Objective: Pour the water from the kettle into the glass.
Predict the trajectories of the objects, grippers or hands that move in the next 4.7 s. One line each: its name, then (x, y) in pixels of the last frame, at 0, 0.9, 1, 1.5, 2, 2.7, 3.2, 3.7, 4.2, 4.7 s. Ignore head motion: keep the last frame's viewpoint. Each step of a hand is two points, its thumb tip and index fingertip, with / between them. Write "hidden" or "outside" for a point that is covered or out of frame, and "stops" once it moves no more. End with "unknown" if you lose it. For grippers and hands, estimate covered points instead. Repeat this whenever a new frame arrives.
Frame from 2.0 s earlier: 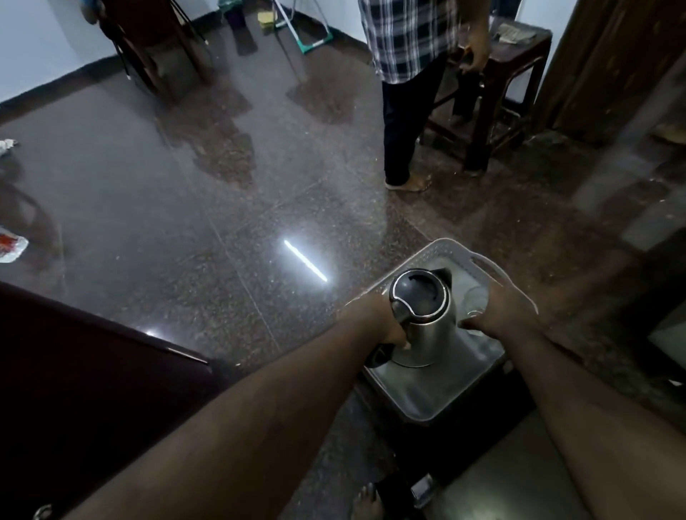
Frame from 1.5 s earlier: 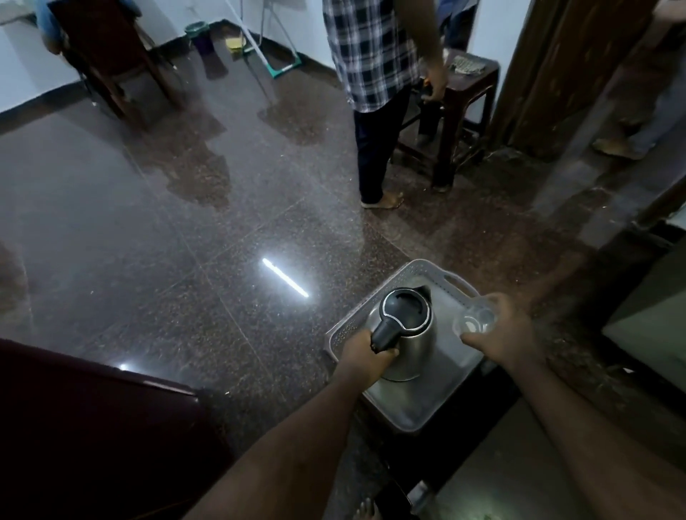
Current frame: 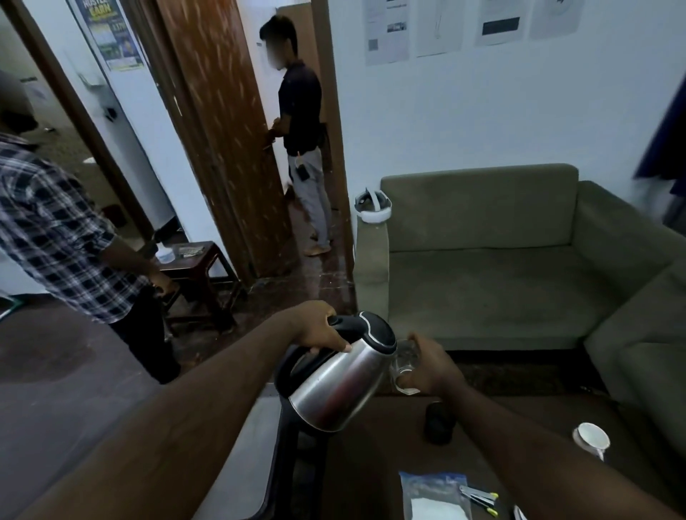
steel kettle with black handle: (338, 375) (340, 364) (339, 363) (331, 356) (327, 352) (323, 349) (336, 366) (348, 382) (350, 395) (356, 402)
clear drinking glass: (405, 367) (415, 370) (416, 371) (420, 379) (424, 384) (421, 385) (413, 372) (416, 373) (412, 395) (399, 418)
left hand: (353, 349)/(329, 339) (364, 337)/(347, 319) (363, 337)/(347, 317) (358, 327)/(340, 312) (354, 322)/(336, 305) (348, 316)/(332, 300) (354, 339)/(337, 325) (353, 360)/(335, 352) (347, 388)/(333, 394) (359, 406)/(349, 417)
right hand: (396, 381)/(404, 347) (406, 390)/(413, 346) (408, 390)/(413, 348) (414, 397)/(422, 360) (418, 400)/(425, 365) (414, 405)/(423, 360) (405, 391)/(414, 354) (409, 387)/(416, 353) (404, 410)/(412, 379) (393, 429)/(407, 400)

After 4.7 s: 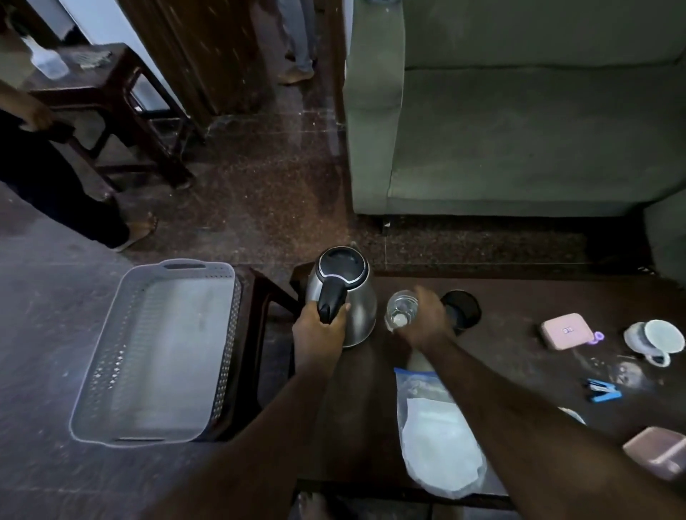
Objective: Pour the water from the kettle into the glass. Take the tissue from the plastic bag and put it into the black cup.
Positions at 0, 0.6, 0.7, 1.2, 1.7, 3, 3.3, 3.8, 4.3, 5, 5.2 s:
steel kettle with black handle: (342, 295) (344, 298) (344, 299) (344, 302) (344, 309) stops
clear zip plastic bag: (438, 433) (438, 433) (438, 433) (438, 433) (438, 433) (432, 388) (432, 400) (428, 398) (416, 393) (435, 402) (435, 402)
white tissue: (441, 445) (441, 445) (441, 445) (441, 445) (441, 445) (419, 391) (415, 400) (419, 396) (443, 393) (490, 374) (479, 373)
left hand: (346, 305)/(329, 321) (350, 321)/(339, 330) (351, 323)/(339, 332) (354, 330)/(338, 336) (382, 392)/(361, 392) (396, 377)/(394, 367) (386, 376)/(393, 369) (394, 382)/(397, 370) (382, 378)/(378, 360) (443, 336)/(474, 349) (472, 351)/(473, 348)
right hand: (394, 328)/(417, 290) (397, 329)/(418, 293) (398, 329)/(416, 293) (407, 338)/(420, 289) (464, 378)/(456, 368) (464, 375)/(462, 377) (472, 388)/(456, 383) (438, 393)/(436, 383) (449, 395)/(451, 382) (501, 369)/(486, 353) (488, 355)/(475, 349)

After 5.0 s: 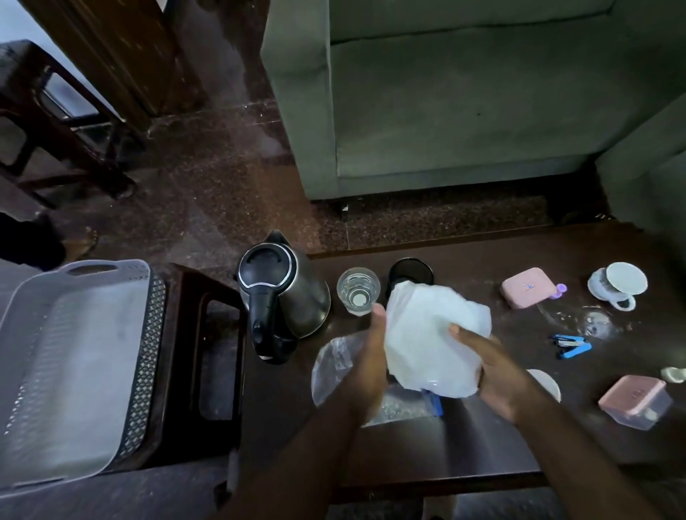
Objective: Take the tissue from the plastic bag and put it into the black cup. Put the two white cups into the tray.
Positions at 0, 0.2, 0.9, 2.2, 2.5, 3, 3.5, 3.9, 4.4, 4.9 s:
white tissue: (434, 339) (425, 340) (425, 330) (404, 271) (411, 276) stops
white cup: (543, 385) (543, 385) (543, 385) (543, 385) (543, 385) (543, 385) (553, 399) (587, 302) (540, 213) (158, 154)
white cup: (617, 283) (617, 283) (617, 283) (617, 283) (617, 283) (617, 283) (617, 283) (609, 282) (617, 259) (300, 152)
left hand: (378, 303)/(419, 314) (415, 317)/(420, 315) (406, 335)/(408, 306) (399, 297)/(385, 262) (435, 294)/(418, 237) (537, 367)/(523, 287) (555, 411)/(553, 381) (590, 317)/(590, 288) (553, 227)/(540, 199) (139, 174)/(127, 133)
right hand: (447, 332)/(436, 318) (434, 319)/(424, 316) (446, 355)/(442, 315) (396, 280)/(415, 266) (445, 285)/(480, 245) (566, 348)/(620, 312) (626, 361)/(653, 327) (630, 287)/(618, 256) (630, 270)/(636, 239) (285, 177)/(293, 141)

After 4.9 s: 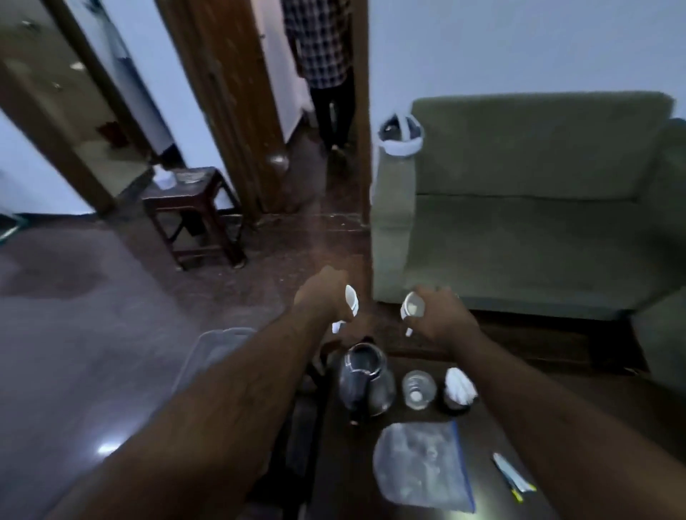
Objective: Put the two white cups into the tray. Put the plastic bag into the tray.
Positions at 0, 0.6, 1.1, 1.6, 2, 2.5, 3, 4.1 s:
clear zip plastic bag: (424, 464) (424, 464) (424, 464) (424, 464) (424, 464) (424, 464) (436, 470) (283, 339)
white cup: (349, 302) (200, 421) (212, 438) stops
white cup: (412, 308) (221, 419) (229, 441) (240, 443) stops
left hand: (348, 315)/(344, 295) (195, 441)/(194, 409) (213, 453)/(210, 426) (247, 400)/(246, 363) (361, 388)/(360, 343) (406, 436)/(413, 427) (413, 439)/(413, 429) (248, 349)/(251, 353)
right hand: (409, 326)/(412, 305) (204, 444)/(221, 406) (207, 457)/(231, 430) (276, 418)/(291, 364) (404, 407)/(437, 356) (451, 500)/(470, 490) (437, 501)/(443, 505) (314, 325)/(317, 310)

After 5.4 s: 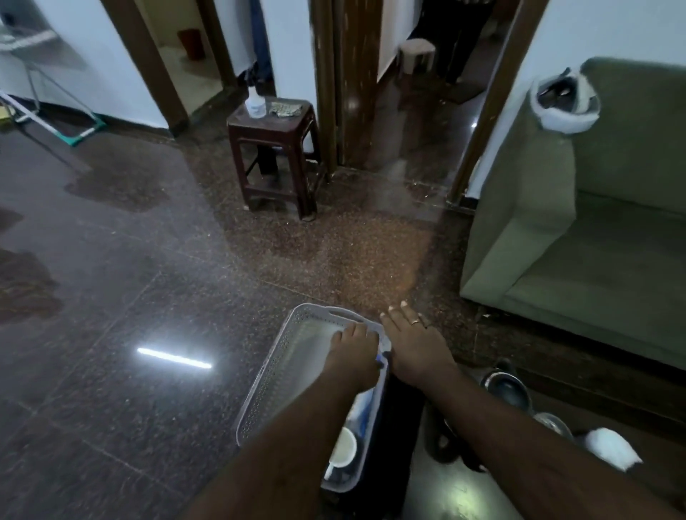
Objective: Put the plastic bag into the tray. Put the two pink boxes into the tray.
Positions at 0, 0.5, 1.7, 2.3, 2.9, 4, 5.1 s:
flat pink box: outside outside outside outside outside (290, 384) (285, 408)
clear box with pink lid: outside outside outside outside outside (320, 347) (283, 379)
left hand: (383, 360)/(373, 333) (603, 364)/(598, 287) outside outside outside (287, 410)/(280, 368) (287, 414)/(269, 393)
right hand: (383, 350)/(384, 312) (641, 390)/outside outside outside outside (308, 371)/(327, 323) (307, 386)/(306, 347)

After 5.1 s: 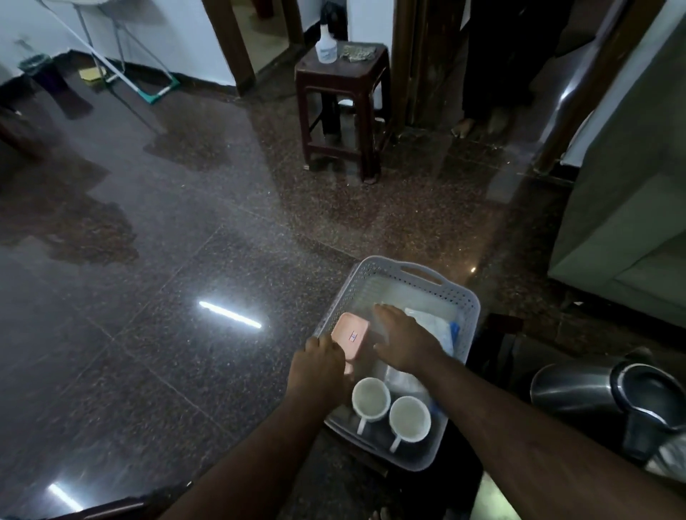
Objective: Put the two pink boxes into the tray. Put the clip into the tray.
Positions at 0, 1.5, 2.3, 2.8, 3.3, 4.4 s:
flat pink box: (347, 368) hidden hidden hidden hidden (332, 379)
white clip with yellow tips: outside outside outside outside outside (375, 275)
blue clip: outside outside outside outside outside (401, 276)
left hand: (352, 373)/(332, 348) outside outside outside outside (368, 284)/(367, 277)
right hand: (376, 346)/(377, 303) outside outside outside outside (405, 283)/(404, 271)

